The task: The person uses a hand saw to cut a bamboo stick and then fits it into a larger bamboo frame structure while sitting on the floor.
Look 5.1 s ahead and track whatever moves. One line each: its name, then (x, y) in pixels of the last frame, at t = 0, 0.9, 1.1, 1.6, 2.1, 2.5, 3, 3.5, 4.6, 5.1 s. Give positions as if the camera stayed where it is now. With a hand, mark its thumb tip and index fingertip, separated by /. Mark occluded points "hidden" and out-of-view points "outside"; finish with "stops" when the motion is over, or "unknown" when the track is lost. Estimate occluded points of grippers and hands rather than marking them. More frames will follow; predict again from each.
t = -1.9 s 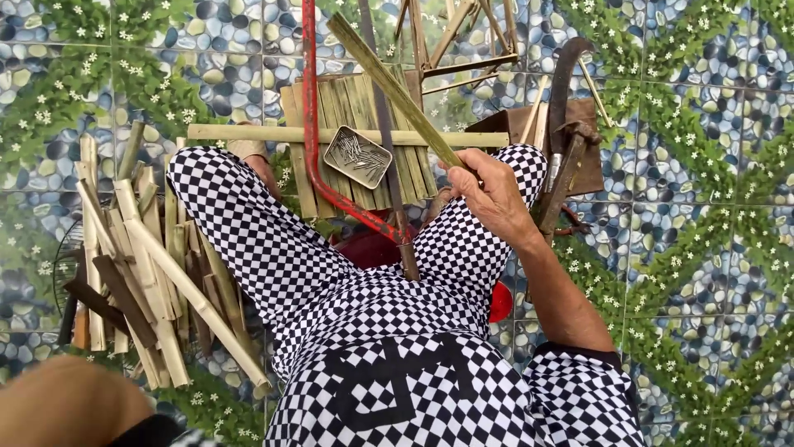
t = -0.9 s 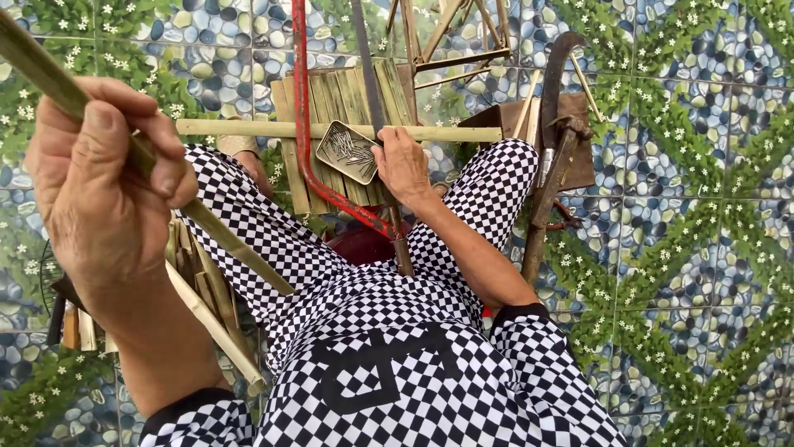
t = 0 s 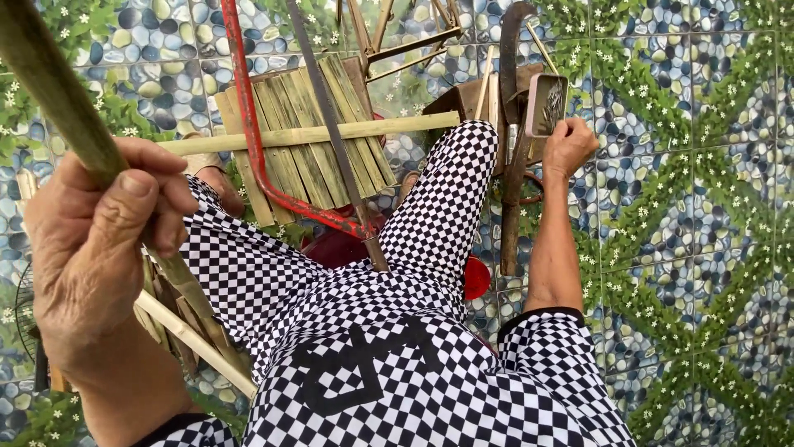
shorter green bamboo strip: (139, 214) (128, 309) (95, 285) (130, 149) (158, 222) (146, 221) (122, 228) (121, 204) (154, 200) (159, 200)
small metal tin of nails: (546, 106) (493, 126) stops
red-framed hacksaw: (292, 112) (292, 112) (292, 112) (292, 112) (292, 112) (288, 107) (292, 103) (418, 41) (540, 79) (534, 88)
left hand: (138, 177)/(174, 165) (84, 320)/(131, 300) (58, 272)/(119, 227) (142, 171)/(174, 180) (211, 163)/(209, 176) (207, 163)/(210, 160) (186, 172)/(191, 163) (192, 149)/(197, 154) (230, 166)/(233, 166) (251, 168)/(253, 164)
right hand: (568, 125)/(559, 124) (510, 142)/(512, 144) (511, 139)/(514, 141) (543, 111)/(543, 110) (351, 240)/(362, 176) (373, 237)/(374, 183) (382, 225)/(380, 172) (424, 172)/(453, 128) (509, 193)/(524, 180) (510, 201)/(516, 197)

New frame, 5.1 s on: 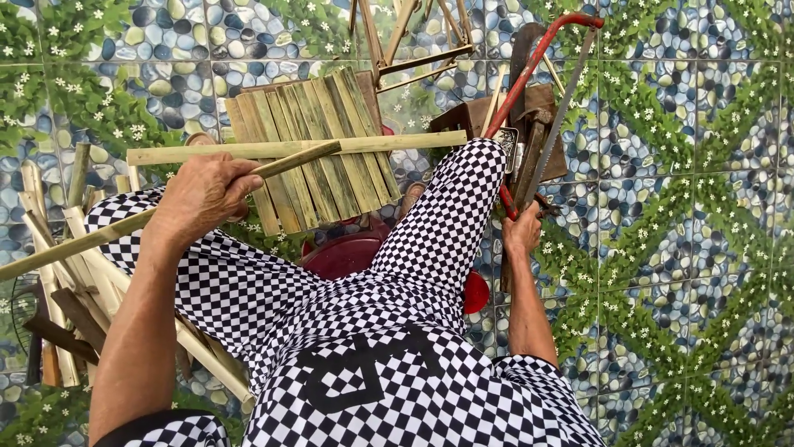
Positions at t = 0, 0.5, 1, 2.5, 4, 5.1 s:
shorter green bamboo strip: (167, 209) (181, 203) (172, 200) (100, 173) (244, 142) (277, 149)
red-framed hacksaw: (543, 109) (538, 108) (535, 111) (527, 116) stops
longer pale bamboo strip: (299, 148) (299, 148) (299, 148) (305, 149) (292, 153) (263, 156)
left hand: (261, 180)/(263, 175) (269, 172)/(267, 177) (260, 165)/(252, 179) (159, 129)/(168, 115) (300, 117)/(300, 117) (333, 129)/(337, 128)
right hand: (513, 219)/(520, 216) (502, 228)/(526, 212) (500, 225)/(531, 206) (427, 142)/(414, 133) (442, 119)/(439, 107) (428, 118)/(422, 106)

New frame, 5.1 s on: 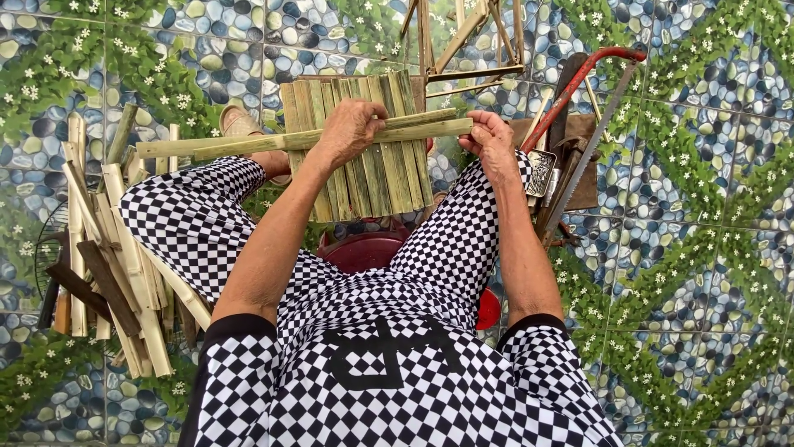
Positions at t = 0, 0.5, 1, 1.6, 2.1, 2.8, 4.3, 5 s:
shorter green bamboo strip: (325, 134) (326, 133) (313, 131) (349, 135) (377, 127) (333, 93) (310, 150) (335, 186)
longer pale bamboo strip: (310, 139) (310, 138) (319, 136) (327, 138) (323, 137) (323, 135) (463, 31) (461, 33)
left hand: (382, 123)/(385, 123) (382, 121)/(384, 121) (373, 115)/(374, 116) (408, 130)/(409, 132) (434, 115)/(429, 115) (304, 104)/(304, 111) (302, 181)/(304, 180) (328, 208)/(331, 207)
right hand: (474, 126)/(470, 114) (475, 126)/(471, 113) (484, 121)/(480, 108) (488, 116)/(490, 107) (516, 109)/(510, 97) (484, 114)/(486, 109) (452, 126)/(466, 113) (449, 131)/(450, 130)

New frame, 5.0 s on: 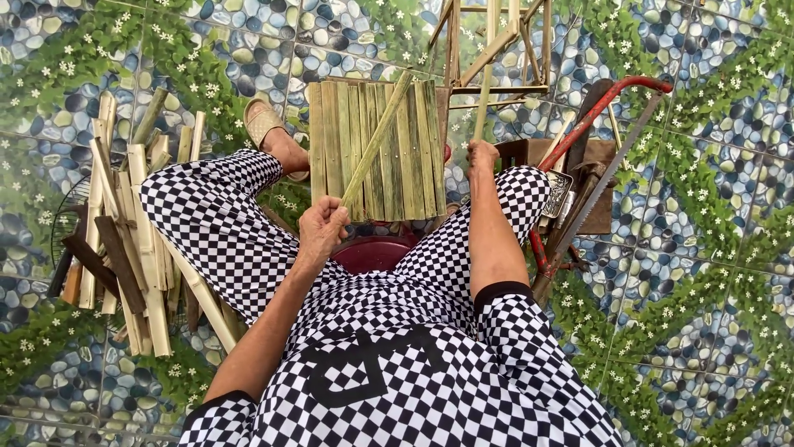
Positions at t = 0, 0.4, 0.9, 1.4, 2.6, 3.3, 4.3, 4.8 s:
shorter green bamboo strip: (352, 187) (341, 171) (235, 110) (227, 104) (249, 126) (254, 127) (258, 109) (286, 167)
longer pale bamboo strip: (490, 50) (592, 45) (395, 83) (363, 110) (401, 142) (403, 150) (475, 100) (443, 145)
left hand: (343, 209)/(346, 208) (328, 190)/(331, 190) (221, 90)/(225, 88) (166, 55)/(206, 48) (213, 111)/(234, 60) (231, 100)/(241, 70) (226, 132)/(231, 140) (283, 163)/(274, 175)
right hand: (468, 144)/(469, 143) (537, 117)/(539, 115) (524, 156)/(536, 143) (525, 172)/(533, 160) (544, 172)/(553, 171) (502, 176)/(508, 172) (500, 127)/(512, 125) (468, 150)/(471, 148)

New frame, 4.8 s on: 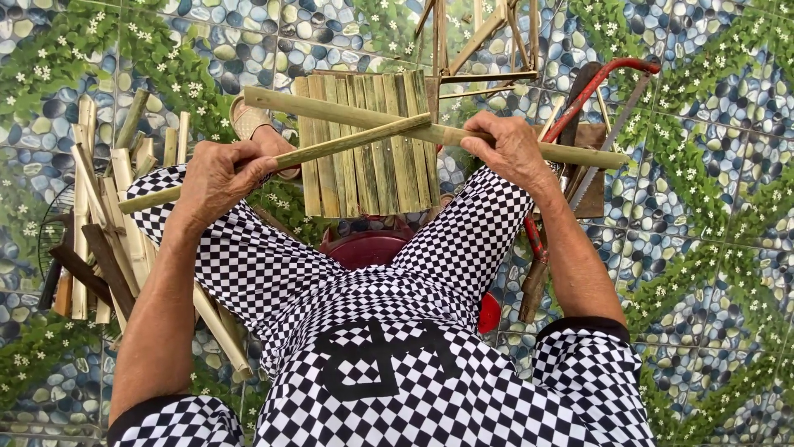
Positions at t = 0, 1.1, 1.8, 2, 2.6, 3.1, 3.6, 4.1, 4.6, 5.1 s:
shorter green bamboo strip: (278, 163) (246, 160) (275, 144) (277, 146) (284, 150) (288, 155) (284, 147) (270, 142) (271, 146) (273, 137)
longer pale bamboo strip: (437, 133) (399, 110) (416, 102) (419, 102) (423, 115) (429, 122) (441, 87) (534, 39) (585, 21) (561, 60)
left hand: (275, 159)/(265, 172) (244, 162)/(235, 169) (283, 141)/(279, 145) (287, 144)/(280, 145) (295, 151)/(282, 156) (300, 159)/(287, 164) (282, 144)/(275, 155) (276, 139)/(262, 151) (273, 145)/(260, 157) (276, 134)/(260, 147)
right hand: (463, 137)/(465, 135) (411, 122)/(407, 101) (427, 98)/(433, 103) (434, 99)/(426, 100) (429, 113)/(425, 112) (424, 125)/(432, 118) (446, 87)/(456, 90) (514, 30)/(524, 13) (568, 12)/(575, 8) (546, 23)/(548, 19)

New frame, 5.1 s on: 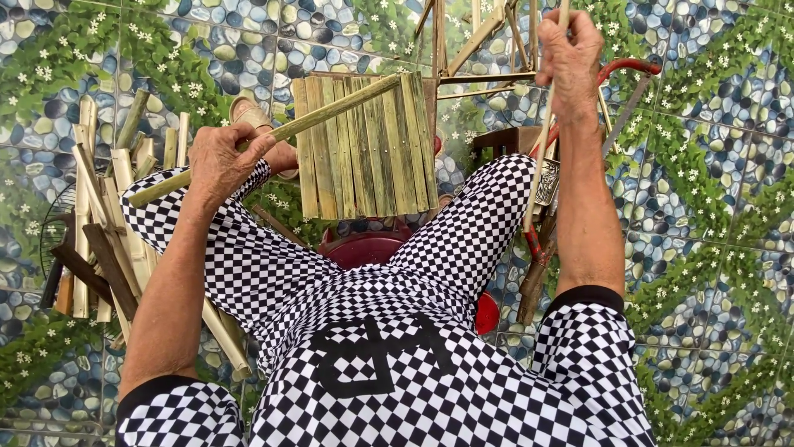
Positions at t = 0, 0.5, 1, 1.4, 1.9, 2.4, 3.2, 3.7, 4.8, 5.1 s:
shorter green bamboo strip: (269, 138) (292, 116) (294, 110) (298, 107) (298, 104) stops
longer pale bamboo strip: (557, 62) (450, 83) (442, 86) stops
left hand: (272, 135)/(256, 148) (307, 111)/(272, 123) (303, 107)/(273, 119) (304, 105)/(277, 117) (307, 102)/(287, 113) (302, 102)/(295, 107) (291, 104)/(291, 106) stops
right hand: (542, 24)/(544, 21) (436, 86)/(433, 80) (426, 97)/(426, 88) (423, 95)/(427, 88) (417, 92)/(425, 90) (417, 88)/(426, 88) (418, 92)/(426, 88) stops

